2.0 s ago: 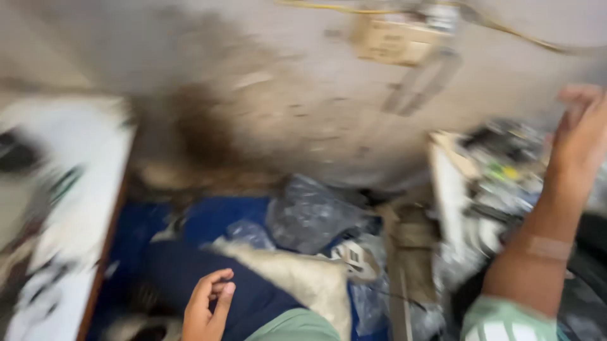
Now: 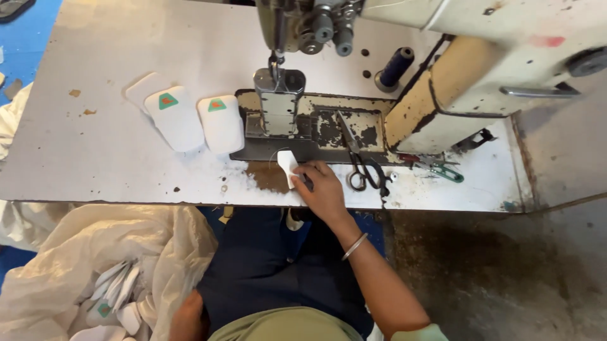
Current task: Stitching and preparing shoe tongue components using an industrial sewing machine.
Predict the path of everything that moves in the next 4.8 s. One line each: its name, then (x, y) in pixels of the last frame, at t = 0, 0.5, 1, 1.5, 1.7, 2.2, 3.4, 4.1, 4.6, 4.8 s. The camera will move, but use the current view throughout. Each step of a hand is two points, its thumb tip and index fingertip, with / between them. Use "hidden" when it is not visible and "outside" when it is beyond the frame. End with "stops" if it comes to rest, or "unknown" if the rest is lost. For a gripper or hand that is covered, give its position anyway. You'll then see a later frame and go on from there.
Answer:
purple and white pen: hidden hidden hidden (212, 326) (204, 337) (221, 332) (186, 287) (293, 216) (309, 207) (311, 209)
small folded greenish paper: hidden hidden hidden (212, 308) (201, 318) (165, 324) hidden hidden hidden hidden
right hand: (293, 180)/(298, 173) (296, 178)/(300, 174) (294, 180)/(298, 175) (239, 282)/(236, 268) (219, 332)/(208, 307) (215, 340)/(210, 332) (190, 304)/(187, 293) (290, 216)/(286, 214) (310, 202)/(317, 173) (311, 204)/(319, 172)

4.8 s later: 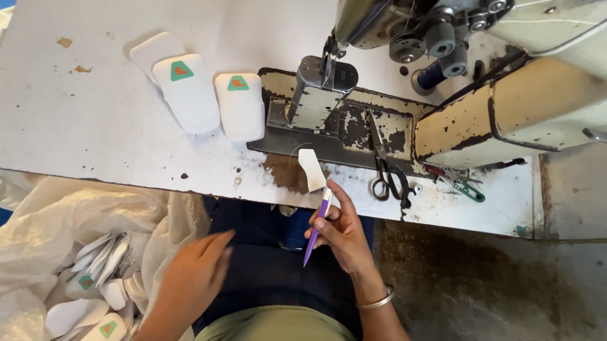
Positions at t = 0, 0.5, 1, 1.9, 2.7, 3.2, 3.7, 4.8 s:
small white fabric piece: (311, 170) (311, 170) (314, 167) (317, 188) (314, 170) stops
purple and white pen: (318, 226) (336, 213) (346, 203) (345, 181) (342, 191) (338, 191) stops
left hand: (227, 257)/(228, 236) (299, 173)/(311, 156) (304, 179)/(304, 164) (304, 180)/(307, 172) (302, 178)/(308, 169) stops
right hand: (318, 222)/(330, 184) (336, 208)/(353, 175) (348, 198)/(361, 174) (320, 187)/(329, 174) (319, 182)/(321, 178) (316, 180)/(318, 176) stops

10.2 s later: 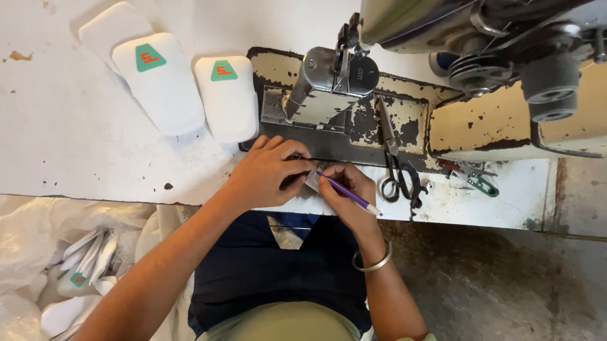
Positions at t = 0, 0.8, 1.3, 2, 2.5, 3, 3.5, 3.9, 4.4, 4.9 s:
right hand: (320, 179)/(325, 173) (322, 178)/(327, 172) (323, 176)/(327, 171) (318, 188)/(321, 182) stops

